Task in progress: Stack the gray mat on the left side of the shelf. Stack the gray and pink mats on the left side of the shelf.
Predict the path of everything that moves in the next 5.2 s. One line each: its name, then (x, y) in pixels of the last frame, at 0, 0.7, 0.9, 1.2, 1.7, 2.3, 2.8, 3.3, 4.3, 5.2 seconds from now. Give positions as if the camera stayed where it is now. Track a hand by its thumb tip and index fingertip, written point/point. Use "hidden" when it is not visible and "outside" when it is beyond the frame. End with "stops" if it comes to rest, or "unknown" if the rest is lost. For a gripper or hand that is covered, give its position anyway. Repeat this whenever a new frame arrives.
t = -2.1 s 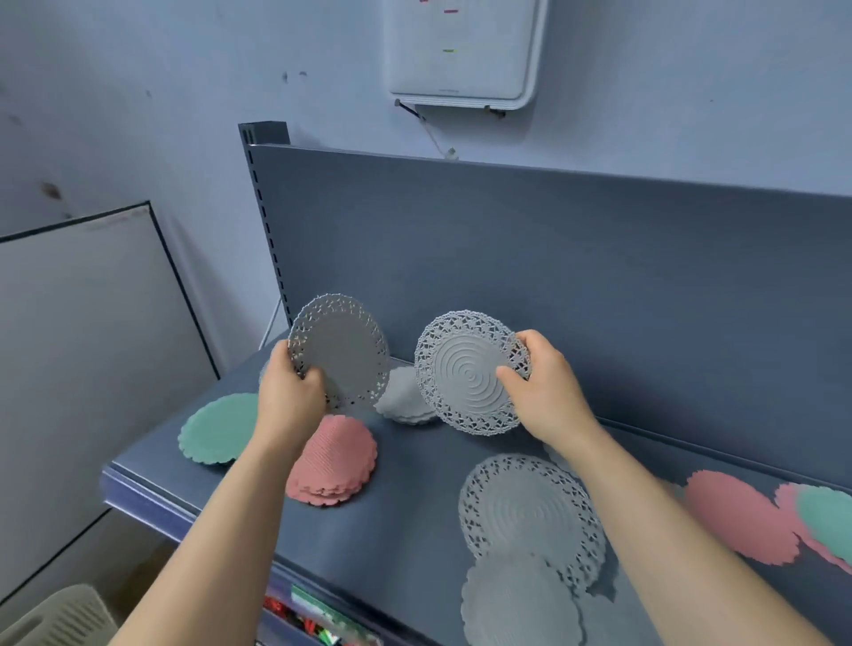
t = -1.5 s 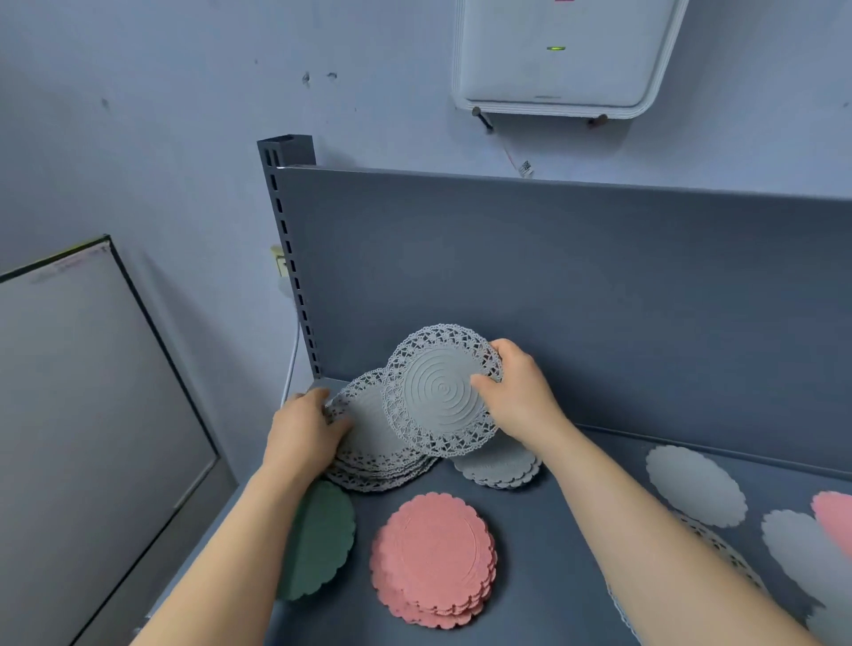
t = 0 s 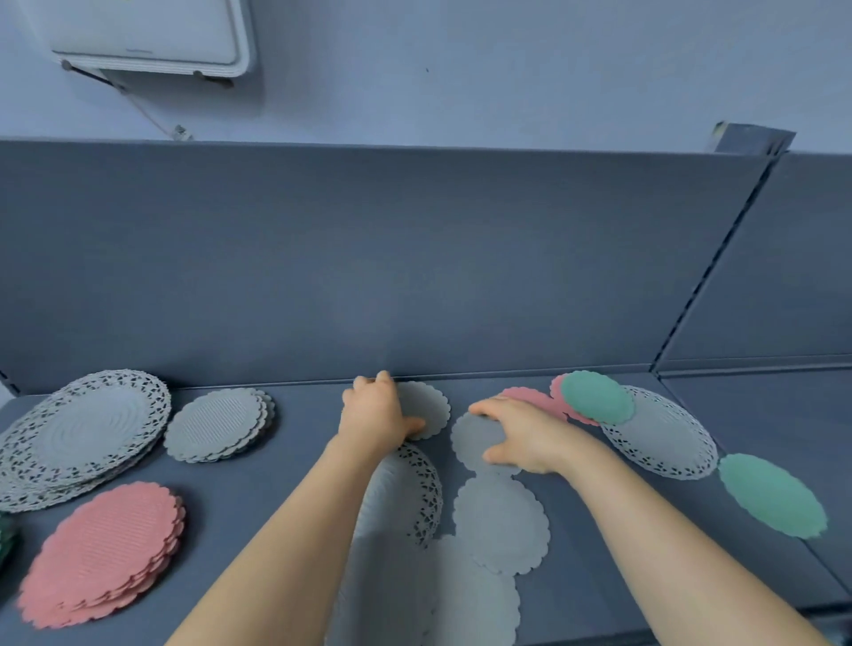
gray scalloped mat: (419, 408) (359, 394) (278, 391) (214, 413) (187, 424) hidden hidden hidden hidden hidden
gray scalloped mat: (482, 441) (464, 434) (409, 409) (331, 382) (229, 404) (217, 416) (217, 416) (217, 416) hidden hidden
gray scalloped mat: (382, 593) (382, 593) (382, 593) (382, 593) (382, 593) (382, 593) (379, 608) (383, 599) (223, 415) hidden
gray scalloped mat: (501, 522) (501, 522) (501, 522) (501, 522) (501, 522) (501, 522) (483, 526) (498, 525) (284, 394) (218, 417)
left hand: (422, 419)/(385, 394) (342, 407)/(331, 409) (261, 403)/(255, 394) (197, 415)/(176, 397) (171, 404)/(167, 400) (253, 426)/(253, 412) (415, 569)/(390, 488) (411, 578)/(372, 559) (202, 407)/(184, 384) (271, 470)/(266, 443)
right hand: (485, 451)/(469, 405) (448, 417)/(458, 404) (410, 390)/(425, 384) (349, 364)/(356, 357) (253, 389)/(252, 372) (303, 429)/(310, 395) (484, 529)/(474, 451) (494, 532)/(477, 483) (311, 380)/(294, 365) (333, 443)/(334, 402)

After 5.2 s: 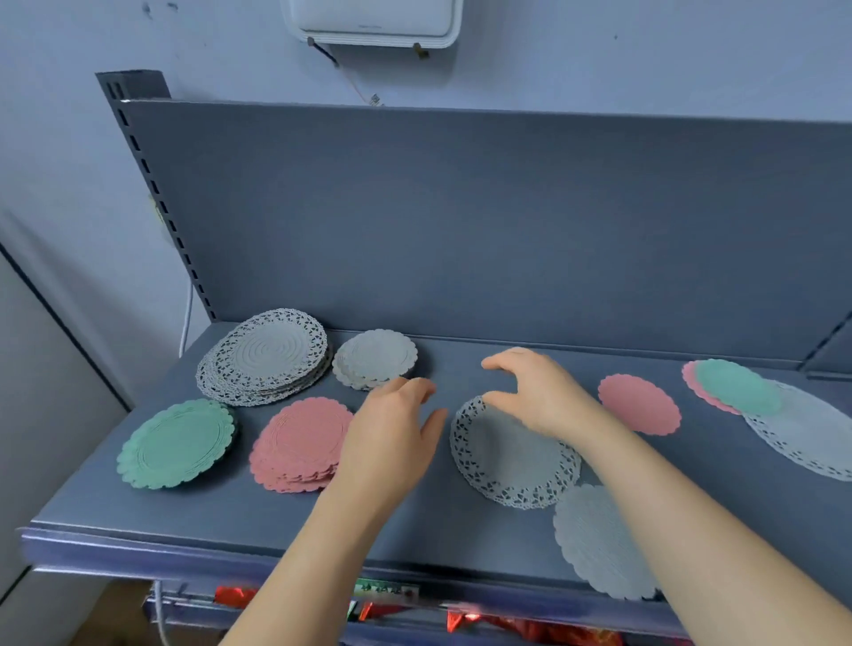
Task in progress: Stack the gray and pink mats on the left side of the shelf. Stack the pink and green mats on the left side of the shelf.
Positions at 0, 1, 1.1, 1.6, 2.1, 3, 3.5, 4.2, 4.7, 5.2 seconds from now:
gray scalloped mat: (603, 541) (606, 498) (600, 473) (530, 437) (381, 348) stops
pink scalloped mat: (639, 404) (639, 405) (630, 403) (619, 399) (492, 353) (323, 421) (308, 433) stops
pink scalloped mat: (694, 382) (694, 382) (694, 382) (694, 382) (694, 382) (694, 382) (694, 382) (694, 382) (694, 382) (711, 388)
green scalloped mat: (737, 386) (737, 386) (737, 386) (737, 386) (737, 386) (737, 386) (737, 386) (737, 386) (745, 379) (774, 378)
left hand: (442, 400)/(434, 378) (619, 490)/(596, 457) (613, 460)/(591, 429) (520, 422)/(518, 415) (365, 340)/(361, 323) (297, 417)/(280, 407) (358, 418)/(350, 411) (713, 392)/(694, 379) (694, 377)/(679, 375) (717, 396)/(694, 376)
right hand: (485, 389)/(482, 354) (663, 428)/(656, 393) (654, 416)/(647, 385) (631, 381)/(611, 365) (513, 334)/(494, 326) (333, 409)/(338, 394) (423, 398)/(432, 374) (801, 406)/(794, 389) (751, 390)/(757, 354) (782, 382)/(792, 360)

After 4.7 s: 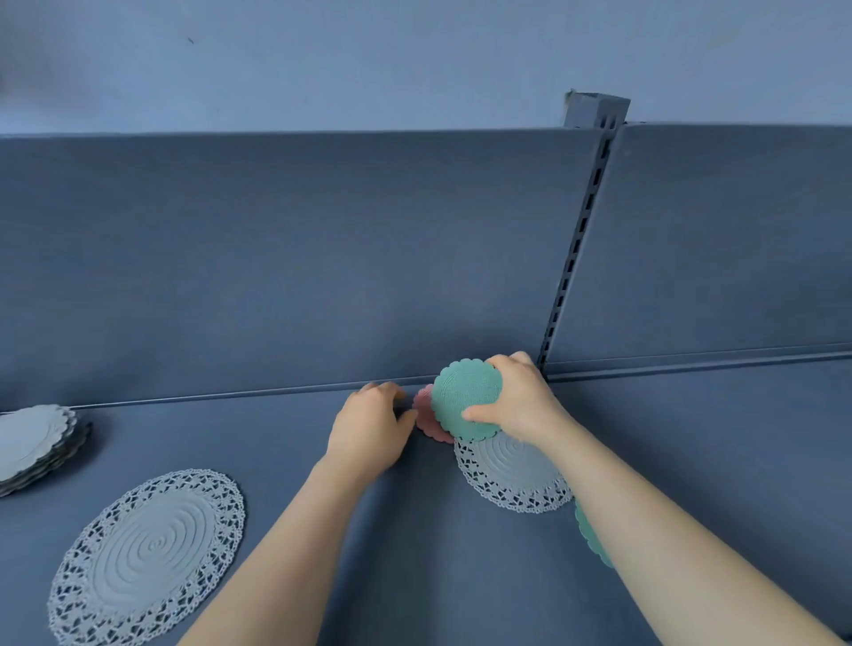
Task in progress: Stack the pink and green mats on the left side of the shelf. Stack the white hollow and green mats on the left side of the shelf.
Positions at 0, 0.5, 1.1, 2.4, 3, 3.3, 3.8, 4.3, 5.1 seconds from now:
pink scalloped mat: (429, 413) (440, 412) (306, 404) outside outside stops
green scalloped mat: (467, 398) (489, 394) (386, 386) outside outside outside stops
green scalloped mat: (591, 533) (591, 533) (591, 533) (591, 533) (591, 533) (591, 533) (591, 533) (591, 533) (623, 544)
left hand: (409, 407)/(402, 405) (438, 422)/(422, 402) (279, 416)/(281, 414) outside outside outside (81, 527)/(106, 492) (441, 468)/(426, 463) (490, 480)/(460, 458)
right hand: (465, 411)/(482, 368) (496, 398)/(504, 373) (390, 391)/(398, 369) outside outside outside (175, 504)/(207, 455) (528, 483)/(540, 470) (594, 524)/(586, 457)

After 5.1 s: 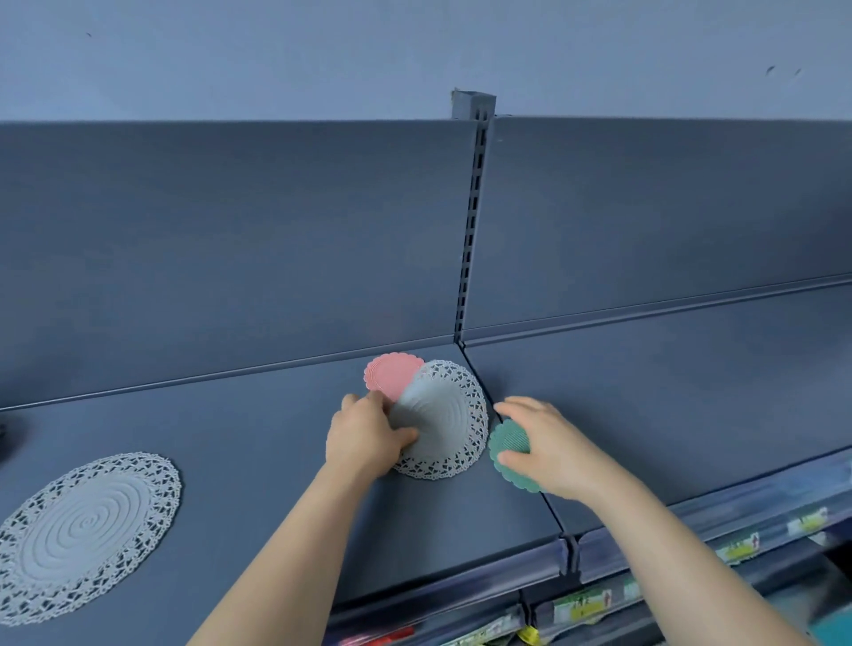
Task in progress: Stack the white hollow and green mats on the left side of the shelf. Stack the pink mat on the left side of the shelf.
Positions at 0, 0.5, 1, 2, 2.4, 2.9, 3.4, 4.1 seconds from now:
white hollow lace mat: (437, 420) (392, 409) (12, 481) outside outside stops
green scalloped mat: (516, 456) (492, 451) (206, 454) outside outside outside outside outside
pink scalloped mat: hidden (453, 416) (453, 416) hidden hidden hidden hidden (434, 418)
left hand: (413, 428)/(387, 414) (370, 420)/(353, 414) outside outside outside outside outside (328, 407)/(327, 401)
right hand: (499, 449)/(492, 398) (487, 432)/(475, 418) (201, 436)/(175, 430) outside outside outside outside (427, 423)/(438, 389)

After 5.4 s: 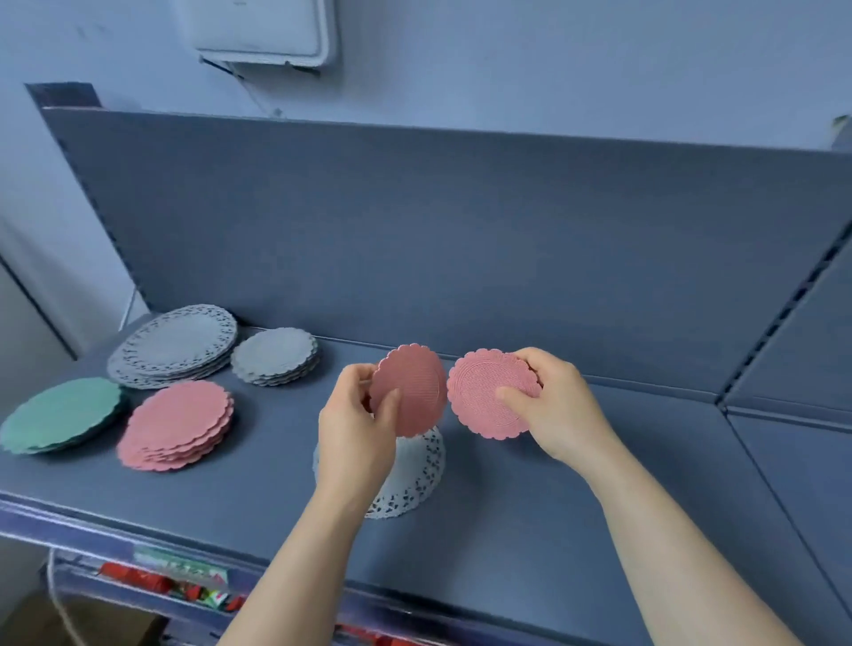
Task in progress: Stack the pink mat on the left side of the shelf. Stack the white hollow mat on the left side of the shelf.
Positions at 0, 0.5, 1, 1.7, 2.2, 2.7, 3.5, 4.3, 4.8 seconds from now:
pink scalloped mat: (407, 390) (161, 402) (139, 414) hidden hidden hidden hidden hidden hidden
pink scalloped mat: (493, 393) (254, 380) (184, 396) (182, 413) (182, 413) (182, 413) (182, 413) hidden hidden
white hollow lace mat: (395, 469) (395, 469) (395, 469) (395, 469) (385, 458) (234, 334) (180, 334) (159, 330) (159, 330)
left hand: (394, 388)/(390, 374) (137, 396)/(128, 378) (119, 394)/(123, 375) (270, 416)/(268, 394) (351, 457)/(337, 432) (193, 341)/(178, 329) (143, 330)/(138, 309) (170, 412)/(150, 395) (168, 421)/(185, 385)
right hand: (503, 388)/(497, 371) (267, 372)/(266, 353) (203, 386)/(205, 357) (342, 412)/(366, 371) (395, 469)/(420, 417) (284, 344)/(297, 314) (218, 334)/(236, 314) (153, 423)/(213, 416) (148, 428)/(217, 401)

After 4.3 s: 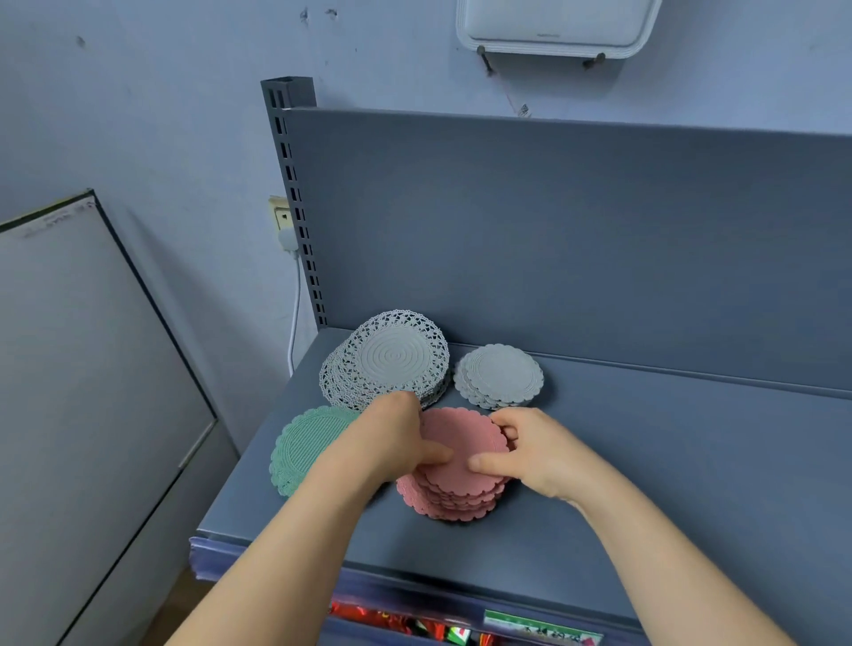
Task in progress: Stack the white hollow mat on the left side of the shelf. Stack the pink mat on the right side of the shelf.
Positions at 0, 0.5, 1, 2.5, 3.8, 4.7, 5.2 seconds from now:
stack of pink mats: (454, 462) (463, 464) (585, 467) outside outside outside outside
left hand: (451, 451)/(418, 431) (458, 462)/(449, 418) (581, 442)/(551, 407) unknown
right hand: (463, 469)/(481, 451) (465, 476)/(477, 433) (600, 475)/(613, 431) unknown

